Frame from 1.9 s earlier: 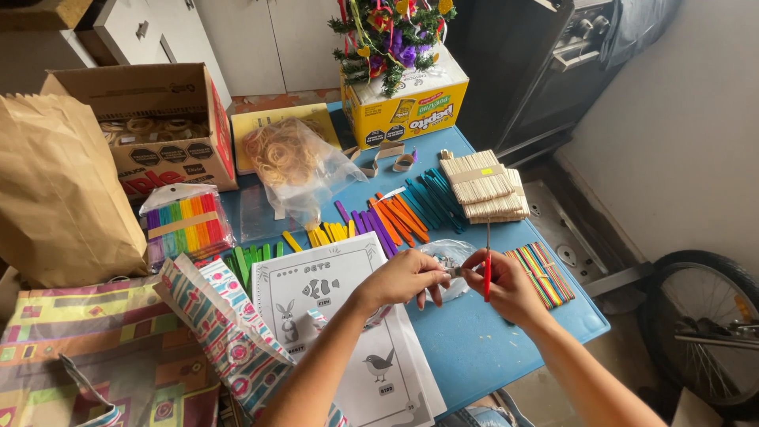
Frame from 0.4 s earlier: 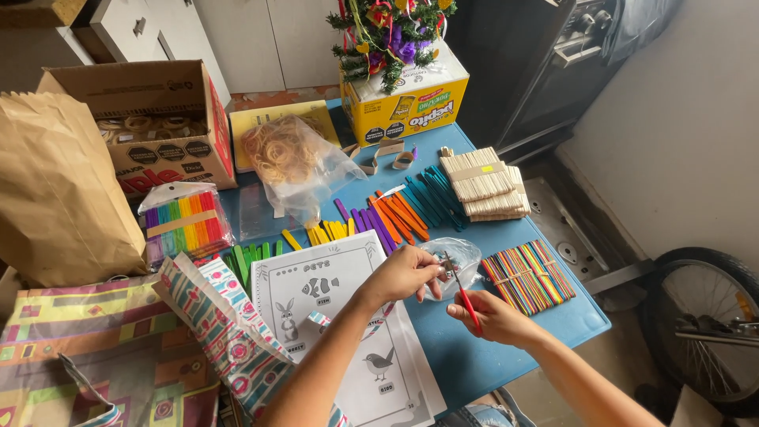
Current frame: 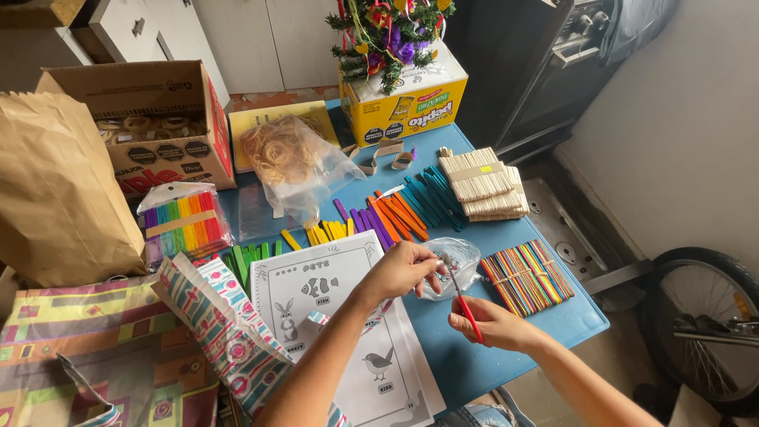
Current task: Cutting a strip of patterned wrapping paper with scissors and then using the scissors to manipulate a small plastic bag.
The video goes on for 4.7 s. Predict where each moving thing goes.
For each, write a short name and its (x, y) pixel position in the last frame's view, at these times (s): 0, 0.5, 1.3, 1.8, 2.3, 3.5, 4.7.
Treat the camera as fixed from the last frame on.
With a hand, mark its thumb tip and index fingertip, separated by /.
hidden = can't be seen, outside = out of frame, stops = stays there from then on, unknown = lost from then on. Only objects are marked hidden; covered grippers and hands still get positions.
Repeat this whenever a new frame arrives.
red-handled scissors: (463, 302) (467, 292) (489, 261) (468, 305) (464, 297) (467, 301) (475, 268)
left hand: (442, 260)/(445, 279) (442, 269)/(449, 273) (448, 277)/(454, 280) (439, 258)/(441, 276) (444, 271)/(445, 288) (443, 260)/(445, 280) (444, 280)/(451, 285)
right hand: (447, 318)/(460, 329) (447, 308)/(458, 319) (466, 268)/(462, 262) (458, 324)/(458, 331) (450, 309)/(467, 324) (452, 317)/(462, 327) (451, 279)/(450, 272)

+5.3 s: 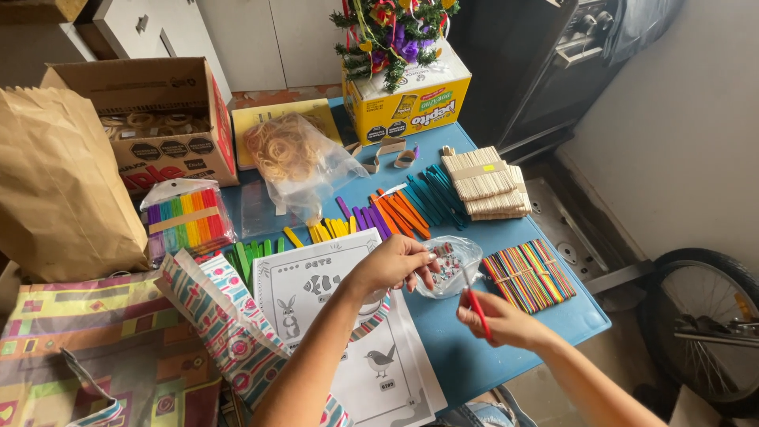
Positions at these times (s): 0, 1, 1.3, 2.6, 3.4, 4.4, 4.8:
red-handled scissors: (474, 300) (468, 294) (468, 292) (465, 294) (462, 297) (482, 265) (491, 262)
patterned wrapping paper strip: (382, 312) (392, 318) stops
left hand: (432, 256)/(439, 269) (439, 269)/(446, 280) (439, 268)/(446, 280) (441, 269)/(448, 280) (443, 272)/(451, 281) (449, 279)/(458, 288) (448, 285)/(457, 293)
right hand: (453, 314)/(458, 321) (446, 305)/(460, 321) (445, 304)/(464, 321) (444, 307)/(461, 323) (443, 311)/(458, 327) (458, 275)/(455, 273) (465, 270)/(462, 267)

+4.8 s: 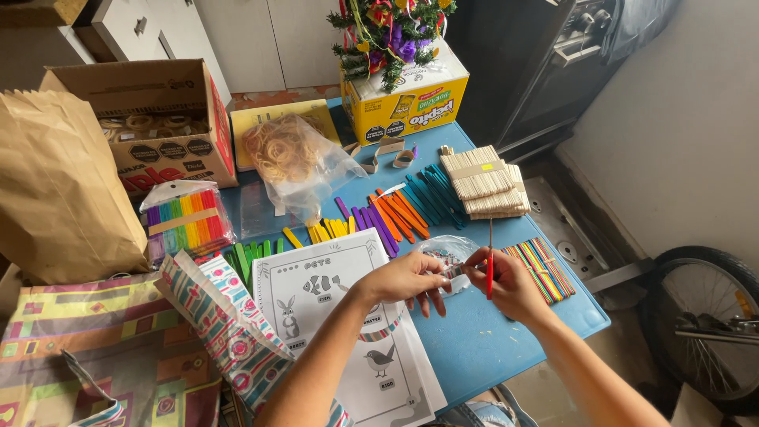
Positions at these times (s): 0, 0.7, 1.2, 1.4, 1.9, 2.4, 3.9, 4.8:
red-handled scissors: (490, 261) (474, 294) (467, 294) (466, 293) (464, 299) (466, 291) (461, 295) (499, 253)
patterned wrapping paper strip: (396, 318) (375, 307) (385, 312) (385, 311) (384, 308) (387, 310) (387, 315) (460, 264)
left hand: (447, 284)/(456, 292) (432, 256)/(440, 265) (439, 270)/(445, 279) (438, 269)/(445, 279) (434, 259)/(440, 268) (438, 265)/(445, 273) (442, 269)/(449, 273) (456, 267)/(462, 274)
right hand: (464, 269)/(461, 266) (451, 309)/(453, 310) (445, 304)/(460, 324) (444, 304)/(464, 323) (444, 310)/(464, 326) (446, 303)/(467, 320) (441, 307)/(462, 322) (470, 260)/(466, 257)

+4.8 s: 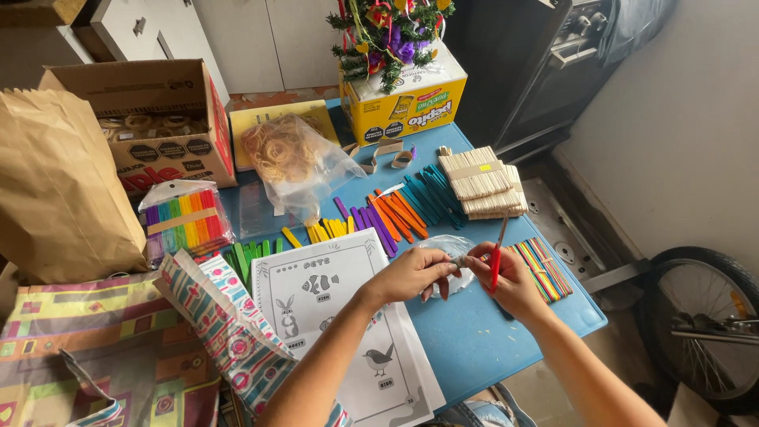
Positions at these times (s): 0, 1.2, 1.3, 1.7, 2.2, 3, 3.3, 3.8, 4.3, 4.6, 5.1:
red-handled scissors: (497, 253) (504, 249) (508, 248) (514, 243) (525, 239) (545, 231) (524, 251) (520, 248) (503, 260) (473, 291) (467, 291)
patterned wrapping paper strip: (458, 263) (453, 263) (453, 260) (457, 256) (459, 251) (456, 260) (454, 280) (468, 262) (451, 250) (449, 253) (445, 263)
left hand: (454, 266)/(460, 273) (442, 276)/(454, 273) (439, 268)/(453, 249) (450, 268)/(452, 249) (451, 266)/(444, 258) (399, 305)/(388, 288) (451, 239)/(456, 264) (467, 265)/(475, 290) (447, 254)/(452, 275) (443, 255)/(446, 275) (442, 268)/(445, 285)
right hand: (468, 260)/(464, 256) (474, 259)/(469, 258) (477, 256)/(473, 254) (483, 251)/(479, 249) (490, 243)/(488, 246) (500, 239)/(499, 236) (482, 260)/(476, 260) (486, 256)/(481, 253) (476, 274)/(474, 279) (452, 309)/(463, 317) (448, 303)/(466, 324)

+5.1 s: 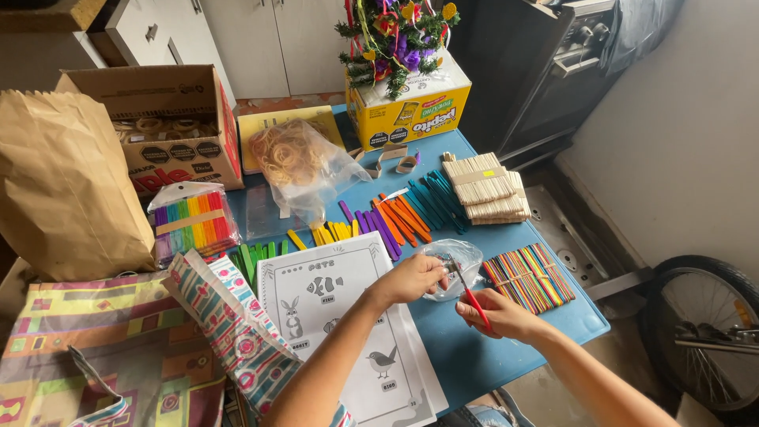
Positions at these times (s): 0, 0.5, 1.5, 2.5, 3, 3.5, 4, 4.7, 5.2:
red-handled scissors: (470, 295) (467, 301) (467, 302) (467, 295) (466, 294) (463, 296) (486, 272) (493, 262) (473, 303)
patterned wrapping paper strip: (448, 267) (444, 264) (450, 278) (445, 270) (441, 268) (446, 271) (450, 274) (455, 271) (436, 256)
left hand: (445, 272)/(447, 289) (440, 262)/(445, 279) (453, 273)/(457, 292) (446, 273)/(453, 285) (438, 265)/(444, 278) (443, 270)/(451, 283) (445, 271)/(451, 286) (442, 277)/(449, 291) (434, 258)/(438, 276)
right hand: (451, 307)/(469, 328) (448, 315)/(459, 331) (450, 316)/(459, 333) (450, 307)/(462, 329) (450, 308)/(461, 326) (445, 313)/(459, 329) (460, 281)/(456, 284) (469, 268)/(466, 263) (463, 319)/(463, 334)

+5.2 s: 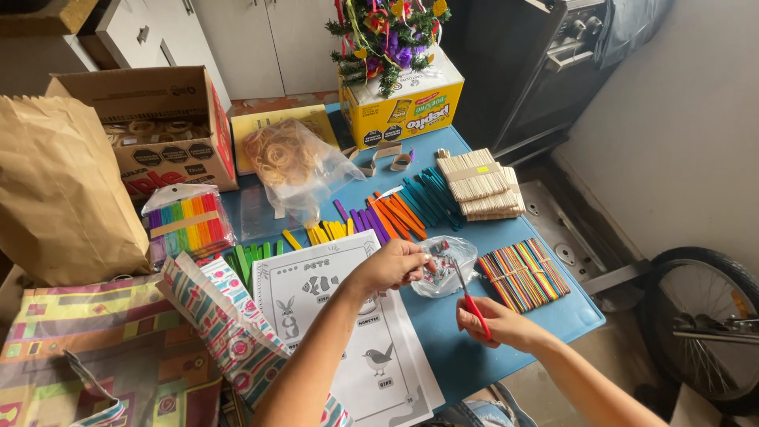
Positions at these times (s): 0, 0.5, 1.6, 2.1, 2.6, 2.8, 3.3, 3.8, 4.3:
red-handled scissors: (468, 300) (464, 295) (465, 295) (460, 295) (456, 299) (462, 296) (466, 269) (475, 273) (458, 296)
patterned wrapping paper strip: (432, 254) (441, 267) (437, 267) (439, 272) (441, 277) (436, 272) (443, 276) (440, 264) (440, 270)
left hand: (429, 256)/(434, 274) (436, 273)/(442, 285) (435, 265)/(441, 277) (438, 272)/(445, 284) (441, 275)/(447, 286) (439, 273)/(444, 283) (443, 281)/(448, 295) (433, 268)/(440, 282) (437, 276)/(444, 290)
right hand: (459, 315)/(459, 331) (445, 305)/(457, 326) (447, 306)/(456, 325) (443, 309)/(455, 326) (438, 314)/(451, 330) (442, 305)/(455, 322) (445, 284)/(445, 278) (454, 284)/(456, 290) (441, 314)/(454, 328)

